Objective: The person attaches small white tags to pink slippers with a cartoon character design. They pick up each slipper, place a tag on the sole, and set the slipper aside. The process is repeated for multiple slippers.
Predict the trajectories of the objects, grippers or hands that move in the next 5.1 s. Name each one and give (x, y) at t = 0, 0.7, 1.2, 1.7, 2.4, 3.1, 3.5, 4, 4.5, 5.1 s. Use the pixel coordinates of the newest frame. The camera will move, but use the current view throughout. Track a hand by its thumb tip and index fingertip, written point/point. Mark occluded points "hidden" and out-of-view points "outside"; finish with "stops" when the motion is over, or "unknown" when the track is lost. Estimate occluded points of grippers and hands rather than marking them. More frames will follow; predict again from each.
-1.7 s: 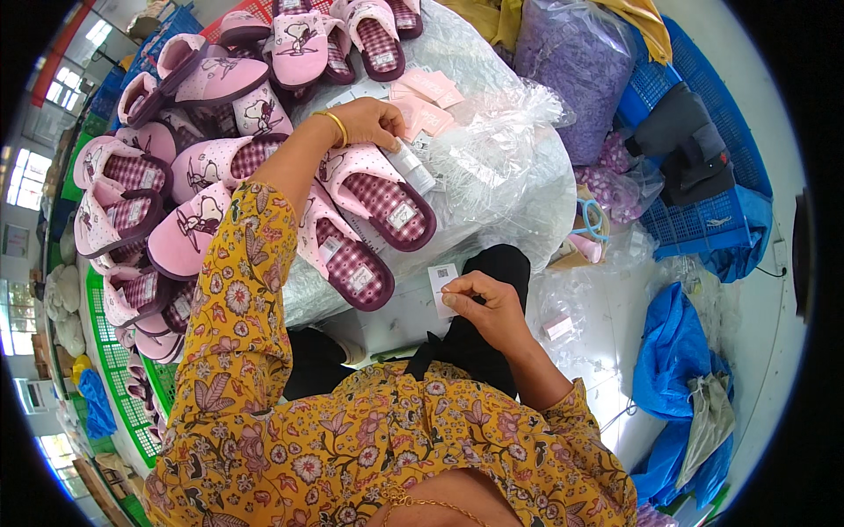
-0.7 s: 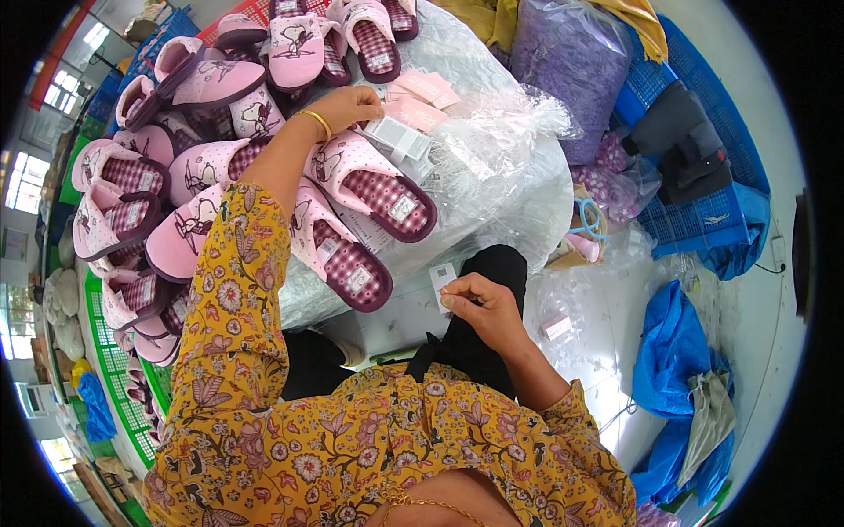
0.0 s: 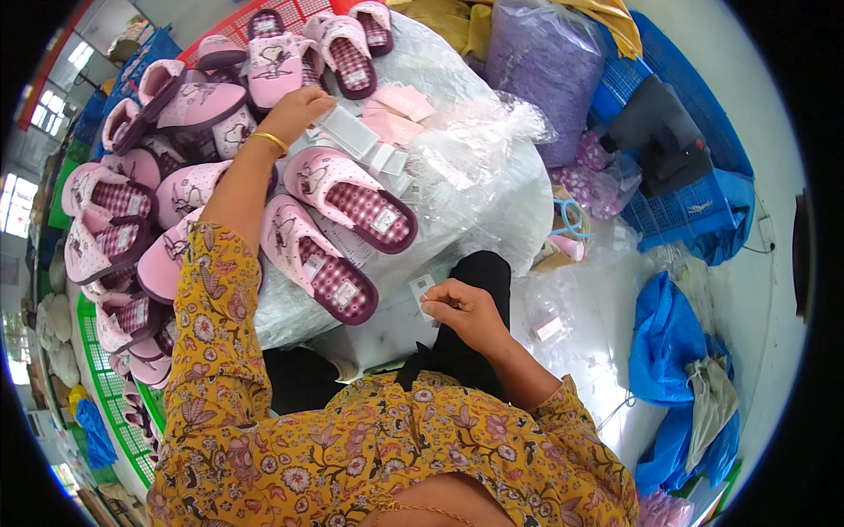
bunch of white and pink hang tags on a string: (423, 294) (419, 307) (430, 279) (443, 262) (429, 269) (418, 292) (414, 289) (405, 299) (408, 293) (413, 293)
pale grey paper tags: (348, 130) (342, 129) (355, 166) (394, 172) (385, 201) (397, 258) (402, 272) hidden hidden hidden
left hand: (333, 102)/(332, 107) (333, 94)/(328, 98) (357, 113)/(335, 119) (349, 100)/(334, 117) (380, 189)/(372, 185) (385, 235)/(391, 231) (396, 254)/(391, 253) (307, 146)/(304, 145) (320, 142)/(308, 147) (301, 156)/(294, 153)
right hand: (426, 307)/(426, 302) (425, 312)/(424, 307) (398, 196)/(400, 165) (402, 172)/(406, 172) (394, 209)/(405, 170) (390, 256)/(399, 242) (403, 265)/(402, 248) (410, 275)/(404, 267) (428, 268)/(424, 263) (417, 258)/(417, 243)

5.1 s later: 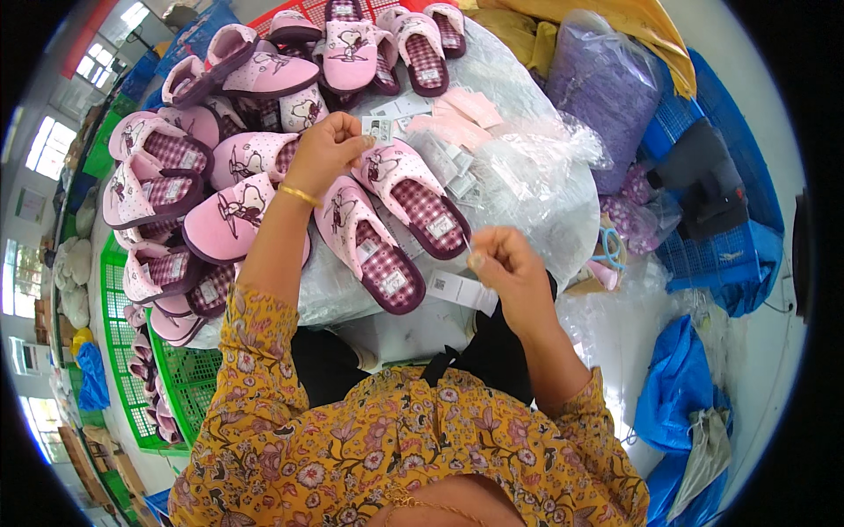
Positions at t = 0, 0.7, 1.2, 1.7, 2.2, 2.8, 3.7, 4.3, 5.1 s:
bunch of white and pink hang tags on a string: (462, 291) (455, 288) (440, 299) (431, 305) (442, 308) (490, 320) (447, 299) (449, 321) (448, 308)
small white printed label: (376, 129) (443, 216) (435, 257) (438, 277) hidden hidden hidden hidden hidden
left hand: (368, 142)/(361, 138) (425, 228)/(422, 214) (425, 255)/(431, 248) (428, 266)/(428, 260) (429, 278)/(434, 273) (459, 336)/(486, 284) (422, 304)/(450, 280) (440, 323)/(459, 310) (386, 214)/(401, 196)
right hand: (471, 258)/(472, 244) (444, 233)/(459, 198) (442, 259)/(446, 240) (449, 279)/(452, 261) (450, 287)/(456, 265) (586, 259)/(561, 219) (625, 163)/(619, 138) (643, 187)/(637, 159) (426, 222)/(429, 206)

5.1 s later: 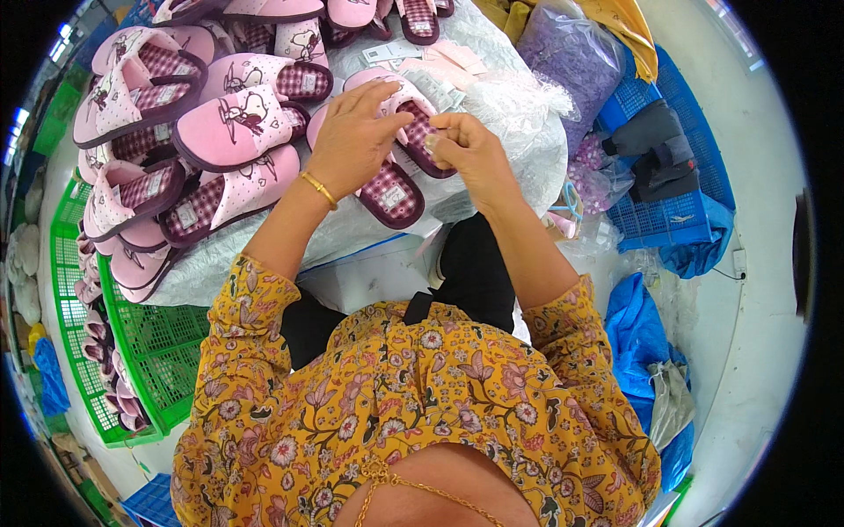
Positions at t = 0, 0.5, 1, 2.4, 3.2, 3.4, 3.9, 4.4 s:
bunch of white and pink hang tags on a string: (439, 232) (433, 231) (428, 232) (431, 231) (433, 210) (431, 221) stops
left hand: (389, 132)/(406, 116) (389, 126)/(390, 123) (386, 130)/(397, 125) (388, 126)/(392, 122) (366, 159)/(366, 147) (364, 162)/(373, 149) (364, 163)/(379, 149) (368, 164)/(381, 146)
right hand: (431, 138)/(432, 127) (412, 140)/(423, 125) (407, 144)/(416, 131) (399, 140)/(405, 130) (414, 131)/(412, 129) (398, 163)/(398, 153) (397, 165)/(404, 145) (398, 162)/(402, 145)

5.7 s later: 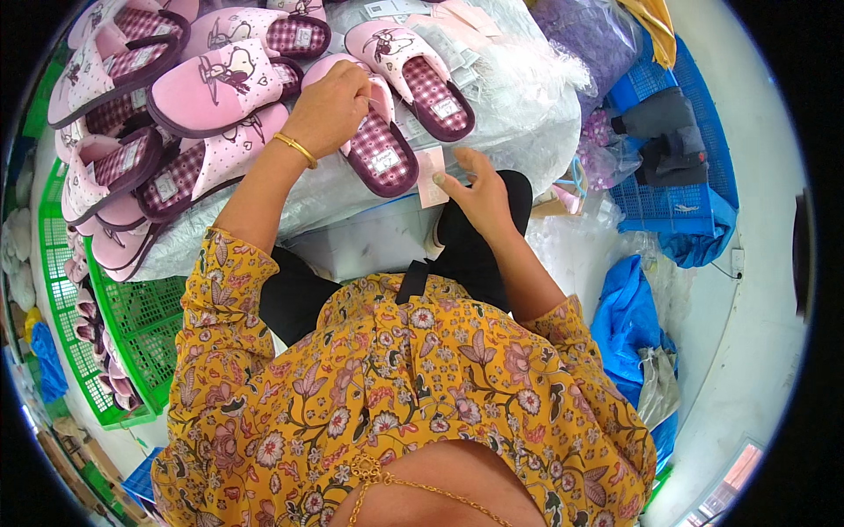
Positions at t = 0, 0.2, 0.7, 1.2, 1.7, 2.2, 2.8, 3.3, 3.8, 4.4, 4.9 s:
bunch of white and pink hang tags on a string: (431, 177) (428, 175) (457, 151) (434, 123) (432, 127) (430, 129) (433, 134) (433, 134) (434, 137) (438, 129) (434, 123)
left hand: (364, 95)/(362, 87) (362, 97)/(361, 89) (365, 100)/(362, 95) (365, 81)/(370, 80) (391, 109)/(394, 109) (408, 102)/(412, 99) (416, 101)/(414, 96) (417, 101)/(415, 96) (419, 105)/(417, 98) (414, 102)/(417, 96) (390, 146)/(390, 138)
right hand: (438, 177)/(458, 156) (425, 163)/(433, 148) (451, 140)/(455, 139) (444, 114)/(450, 90) (437, 103)/(442, 100) (435, 107)/(439, 98) (433, 109)/(439, 96) (435, 110)/(440, 97) (433, 110)/(438, 102) (435, 103)/(444, 98) (466, 133)/(469, 127)

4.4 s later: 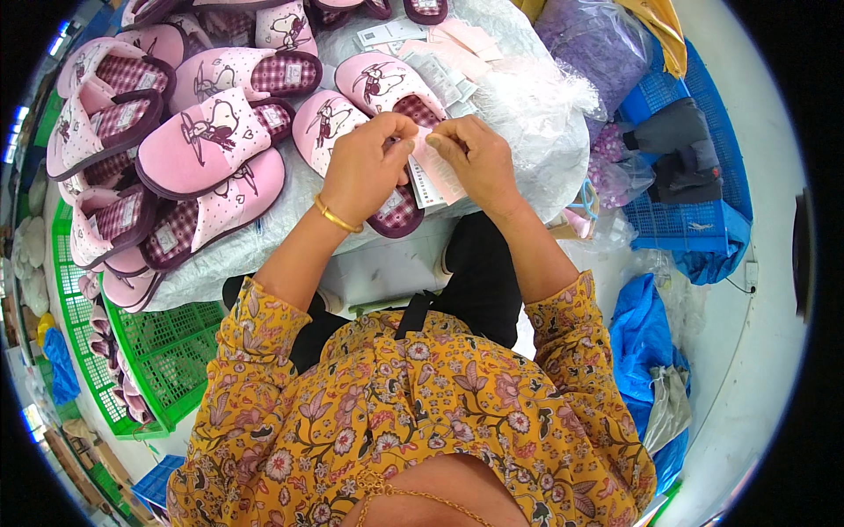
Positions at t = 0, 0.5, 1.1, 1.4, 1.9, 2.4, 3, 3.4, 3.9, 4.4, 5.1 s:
bunch of white and pink hang tags on a string: (435, 171) (431, 165) (439, 159) (451, 154) (460, 154) (464, 148) (453, 180) (423, 210) (415, 218) (421, 210) (422, 212)
left hand: (408, 144)/(412, 136) (384, 192)/(385, 183) (400, 190)/(410, 177) (404, 192)/(410, 179) (423, 201)/(430, 190) (425, 206)/(430, 197) (417, 202)/(428, 194) (406, 192)/(405, 192) (397, 197)/(394, 203) (400, 198)/(399, 205) (405, 200)/(401, 206)
right hand: (432, 142)/(442, 135) (464, 174)/(468, 166) (451, 178)/(460, 164) (474, 167)/(481, 158) (482, 168)/(486, 161) (494, 160)/(493, 158) (483, 192)/(488, 179) (452, 227)/(457, 211) (426, 160)/(428, 122) (436, 149)/(442, 130) (434, 153)/(444, 145)

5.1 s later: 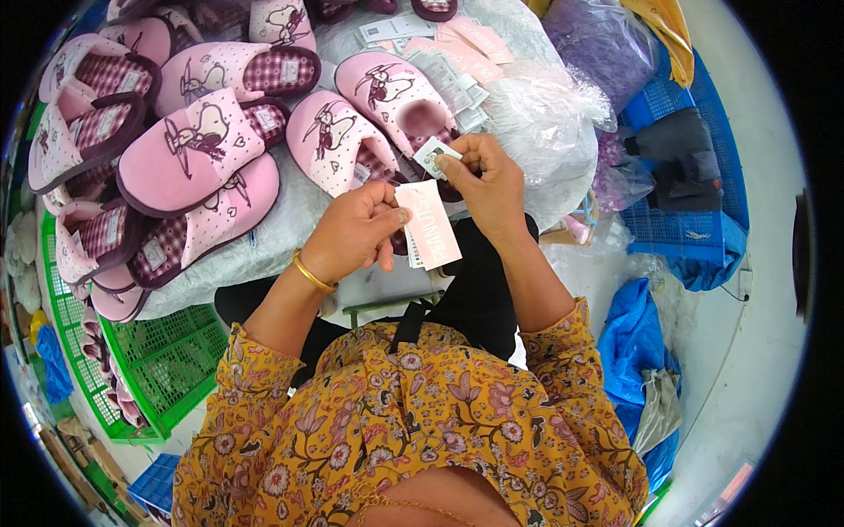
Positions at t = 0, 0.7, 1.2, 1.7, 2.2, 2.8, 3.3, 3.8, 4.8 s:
bunch of white and pink hang tags on a string: (427, 225) (418, 220) (389, 212) (345, 225) (327, 231) (308, 239) (311, 243) stops
small beige tote bag with blue handles: (574, 225) (574, 225) (574, 225) (574, 225) (564, 202) (559, 205) stops
left hand: (409, 213)/(404, 218) (397, 205)/(395, 209) (369, 194)/(370, 196) (338, 200)/(338, 197) (324, 201)/(318, 197) (309, 209)/(303, 210) (314, 212)/(309, 212) stops
right hand: (441, 161)/(451, 154) (498, 207)/(506, 197) (553, 247)/(553, 246) (561, 215)/(563, 211) (531, 185)/(531, 181) (526, 182)/(529, 180) (531, 178)/(534, 176) (528, 175)/(532, 173) (523, 178)/(529, 175)

